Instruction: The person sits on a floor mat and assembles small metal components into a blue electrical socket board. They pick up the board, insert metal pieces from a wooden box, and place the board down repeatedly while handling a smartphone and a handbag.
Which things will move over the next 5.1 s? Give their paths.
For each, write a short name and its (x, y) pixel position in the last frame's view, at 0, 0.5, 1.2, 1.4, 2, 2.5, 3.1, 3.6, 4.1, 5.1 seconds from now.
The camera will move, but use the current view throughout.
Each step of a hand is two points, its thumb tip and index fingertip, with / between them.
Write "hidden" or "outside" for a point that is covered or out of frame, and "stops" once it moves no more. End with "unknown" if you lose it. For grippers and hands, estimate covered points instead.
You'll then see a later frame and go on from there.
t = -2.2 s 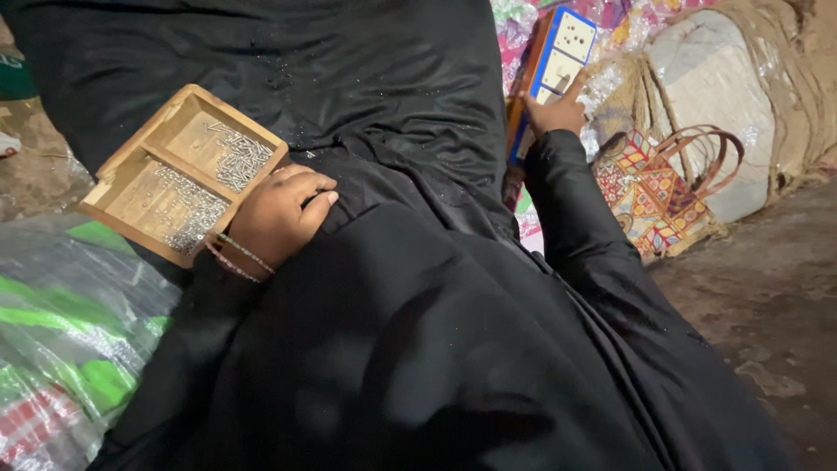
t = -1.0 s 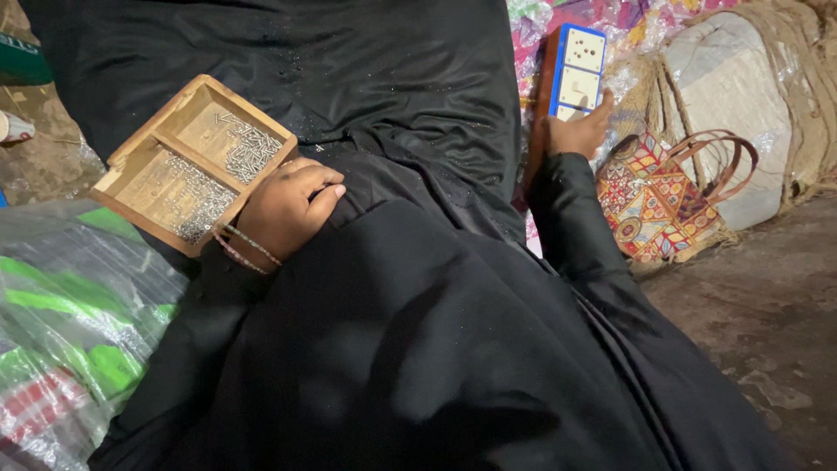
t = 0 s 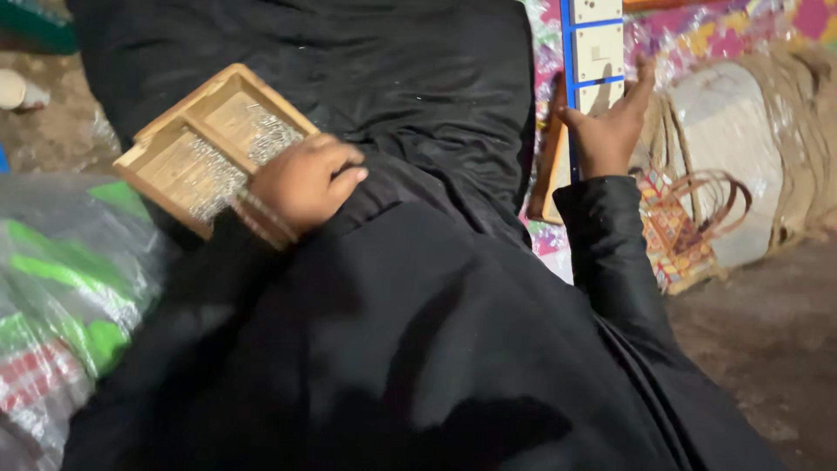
blue socket board panel: (596, 81) (335, 72) (271, 101) (304, 100) (267, 89) (262, 96) (299, 35) (360, 44) (349, 76) (348, 107)
two-compartment wooden box of screws: (217, 152) (217, 152) (217, 152) (217, 152) (217, 152) (217, 152) (233, 166) (293, 71) (299, 101) (282, 118)
left hand: (360, 172)/(356, 160) (198, 14)/outside (189, 77)/(200, 59) (189, 75)/(201, 59) (184, 78)/(196, 60) (174, 79)/(172, 57) (150, 162)/(149, 154) (223, 58)/(219, 45) (233, 116)/(222, 113) (294, 145)/(294, 147)
right hand: (564, 113)/(643, 56) (360, 145)/(376, 40) (285, 172)/(225, 78) (291, 196)/(228, 115) (240, 138)/(174, 79) (243, 128)/(172, 78) (292, 47)/outside (342, 25)/outside (330, 42)/outside (309, 58)/(281, 6)

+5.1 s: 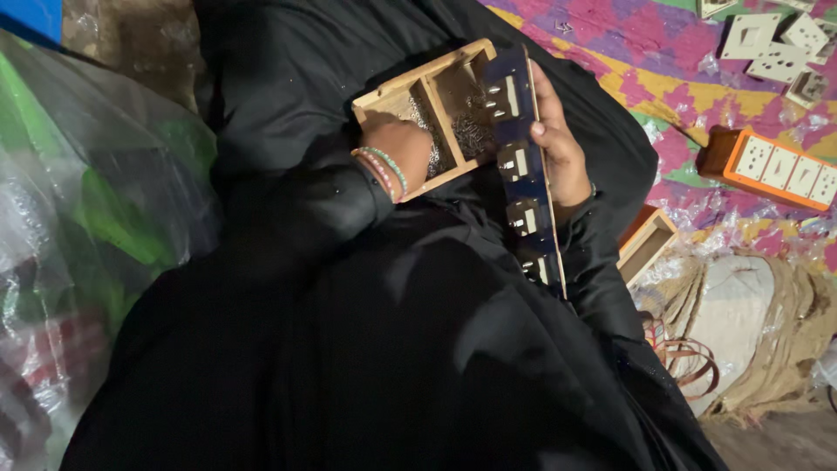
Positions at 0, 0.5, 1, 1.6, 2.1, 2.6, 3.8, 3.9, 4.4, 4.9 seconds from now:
blue socket board panel: (528, 177) (519, 183) (516, 194) (511, 183) (507, 184) (507, 181) (507, 183) (504, 178) stops
left hand: (415, 153)/(410, 154) (420, 146)/(414, 145) (424, 144)/(422, 141) (462, 87)/(460, 85) (477, 79)/(474, 77) (478, 76)/(473, 76) (454, 86)/(475, 76) (456, 92)/(478, 81) (438, 79)/(450, 69) (410, 154)/(411, 153)
right hand: (534, 128)/(520, 62) (504, 127)/(494, 62) (498, 133)/(489, 72) (506, 133)/(491, 71) (504, 133)/(490, 70) (503, 135)/(491, 72) (502, 132)/(488, 70) (502, 130)/(487, 72) (501, 130)/(488, 68) (507, 125)/(493, 60)

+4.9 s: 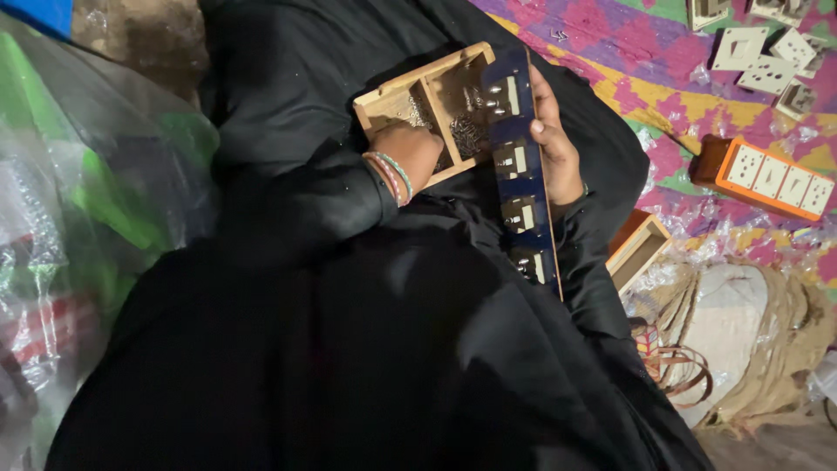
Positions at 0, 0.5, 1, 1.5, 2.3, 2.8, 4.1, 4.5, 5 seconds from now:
left hand: (428, 153)/(428, 152) (429, 141)/(428, 136) (422, 142)/(420, 135) (431, 146)/(430, 146) (448, 106)/(441, 109) (475, 83)/(472, 83) (473, 90)/(468, 89) (467, 97)/(479, 91) (466, 100)/(481, 94)
right hand: (533, 125)/(519, 62) (533, 124)/(520, 61) (533, 124)/(521, 63) (536, 120)/(526, 59) (545, 128)/(532, 62) (545, 132)/(524, 65) (547, 137)/(539, 73) (545, 141)/(534, 70) (533, 149)/(518, 84)

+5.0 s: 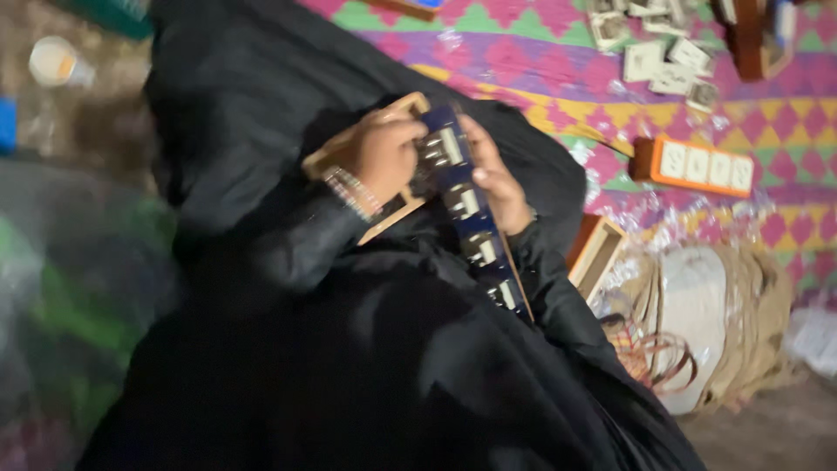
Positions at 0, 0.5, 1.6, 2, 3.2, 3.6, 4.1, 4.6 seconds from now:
left hand: (412, 136)/(424, 129) (413, 138)/(422, 125) (376, 191)/(373, 188) (382, 182)/(380, 181) (426, 162)/(421, 163) (433, 164)/(429, 164) stops
right hand: (477, 173)/(455, 117) (472, 172)/(450, 119) (452, 189)/(432, 121) (451, 192)/(441, 134) (454, 186)/(453, 160) stops

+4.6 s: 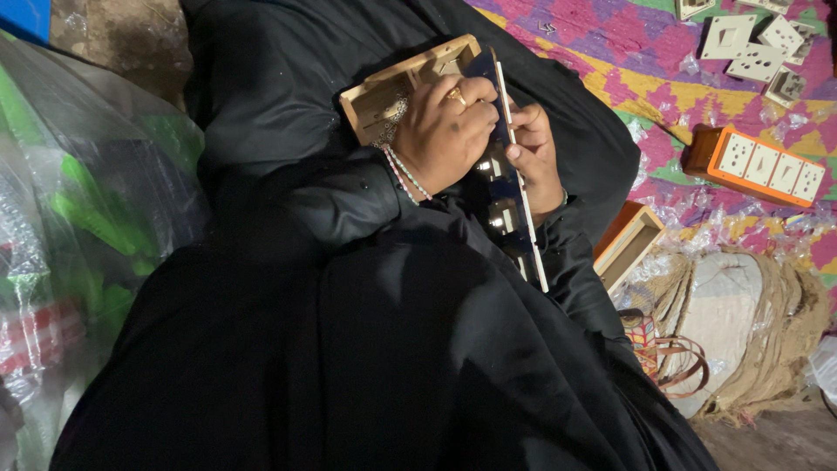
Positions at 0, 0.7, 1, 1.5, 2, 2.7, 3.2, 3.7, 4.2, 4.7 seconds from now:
blue socket board panel: (511, 173) (513, 173) (511, 172) (511, 171) (509, 170) (507, 173) (509, 171) (508, 165) (505, 163) (501, 158)
left hand: (492, 124)/(489, 120) (475, 133)/(492, 125) (477, 135)/(492, 128) (473, 135)/(494, 124) (415, 141)/(414, 135) (439, 119)/(430, 121) (481, 80)/(475, 81) (479, 77)/(473, 78) (484, 75)/(480, 74) (484, 121)/(481, 120)
right hand: (511, 148)/(512, 120) (511, 148)/(512, 120) (510, 146)/(512, 119) (511, 149)/(512, 121) (510, 150)/(511, 119) (506, 162)/(504, 115) (503, 166)/(501, 117) (502, 188)/(501, 126) (508, 185)/(503, 130) (504, 167)/(503, 113)

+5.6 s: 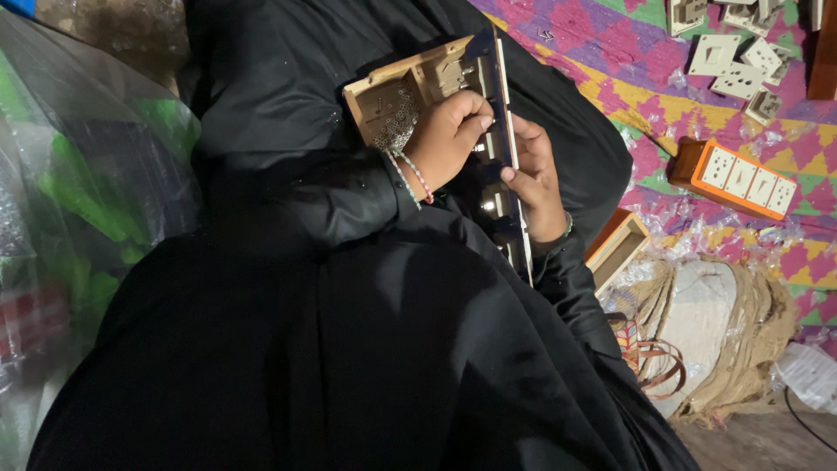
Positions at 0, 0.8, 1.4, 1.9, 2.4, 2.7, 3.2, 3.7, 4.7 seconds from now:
blue socket board panel: (501, 158) (503, 159) (504, 156) (503, 157) (504, 159) (503, 156) (502, 150) (502, 148) (503, 128)
left hand: (490, 119)/(490, 121) (486, 130)/(491, 121) (473, 127)/(489, 120) (473, 130)/(490, 120) (475, 139)/(495, 121) (480, 106)/(494, 48) (496, 97)/(504, 21) (497, 95)/(501, 23) (420, 124)/(418, 122)
right hand: (505, 172)/(506, 118) (503, 174)/(506, 120) (503, 171)/(506, 117) (503, 171)/(506, 117) (505, 172)/(508, 117) (500, 175)/(504, 119) (502, 192)/(505, 123) (509, 222)/(514, 167) (520, 169)/(517, 117)

